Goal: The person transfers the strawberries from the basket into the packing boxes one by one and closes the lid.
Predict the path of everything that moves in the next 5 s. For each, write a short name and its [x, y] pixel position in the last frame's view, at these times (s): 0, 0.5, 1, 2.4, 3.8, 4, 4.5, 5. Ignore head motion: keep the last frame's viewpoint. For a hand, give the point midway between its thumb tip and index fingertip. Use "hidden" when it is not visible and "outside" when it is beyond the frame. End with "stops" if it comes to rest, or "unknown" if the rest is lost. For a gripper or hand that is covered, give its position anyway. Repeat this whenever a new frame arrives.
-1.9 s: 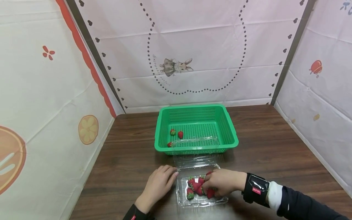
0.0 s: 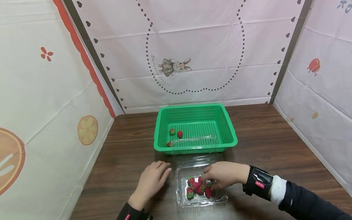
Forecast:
left hand: [164, 166] [153, 152] stops
right hand: [201, 186] [200, 182] [197, 177] [171, 117] [176, 129] [175, 131] [175, 135] [175, 137]

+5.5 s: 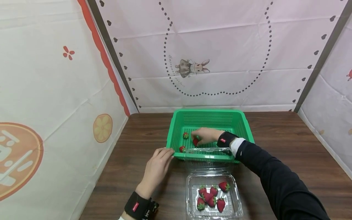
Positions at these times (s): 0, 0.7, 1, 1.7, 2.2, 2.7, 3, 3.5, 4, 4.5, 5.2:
red strawberry: [196, 141] [199, 132] [202, 125] [205, 117] [213, 114] [220, 129] [221, 144] [212, 179] [205, 199] [199, 200] [198, 197]
left hand: [167, 154] [167, 153] [167, 153] [168, 160] [177, 175] [181, 181] stops
right hand: [188, 143] [191, 135] [193, 127] [196, 119] [205, 116] [210, 131] [211, 144] [203, 176] [196, 196] [190, 196] [189, 193]

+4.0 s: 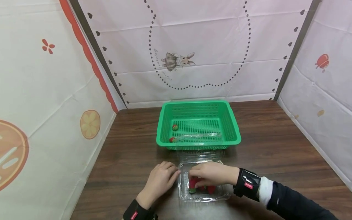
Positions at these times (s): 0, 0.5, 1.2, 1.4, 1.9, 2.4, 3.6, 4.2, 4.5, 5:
red strawberry: [193, 183] [187, 183] stops
left hand: [172, 170] [173, 171] [173, 171] [173, 171] [172, 171] [164, 161] [158, 147] stops
right hand: [185, 183] [180, 183] [179, 181] [179, 180] [179, 179] [177, 172] [184, 127] [188, 114] [187, 117] [181, 131]

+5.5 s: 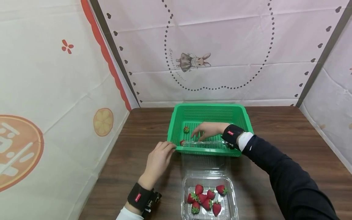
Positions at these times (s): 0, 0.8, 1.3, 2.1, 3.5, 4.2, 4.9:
red strawberry: hidden hidden hidden [196, 142] [207, 116] [206, 140] [199, 182]
left hand: [169, 148] [169, 148] [169, 148] [169, 148] [169, 157] [175, 176] [177, 178]
right hand: [187, 140] [186, 146] [185, 146] [187, 147] [200, 118] [199, 141] [193, 181]

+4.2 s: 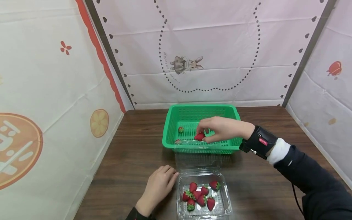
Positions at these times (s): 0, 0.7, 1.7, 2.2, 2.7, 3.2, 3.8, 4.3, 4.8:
red strawberry: [200, 137] [194, 177] [194, 186] [194, 185] [196, 186] [199, 184] stops
left hand: [171, 174] [172, 176] [173, 175] [173, 174] [173, 174] [166, 163] [165, 147] stops
right hand: [194, 138] [188, 177] [188, 186] [187, 186] [188, 188] [186, 177] [189, 125] [188, 114] [184, 121]

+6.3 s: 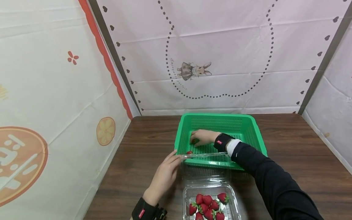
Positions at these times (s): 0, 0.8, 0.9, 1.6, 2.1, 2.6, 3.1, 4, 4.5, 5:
red strawberry with leafy top: [195, 141] [199, 131] [201, 128] [208, 117] [206, 136] [197, 182] [193, 209] stops
left hand: [176, 161] [173, 160] [172, 162] [174, 184] [178, 189] [178, 190] [178, 190] [179, 189] [178, 189] [177, 187]
right hand: [185, 145] [190, 135] [191, 132] [197, 122] [196, 142] [192, 190] [191, 219] outside outside [191, 219]

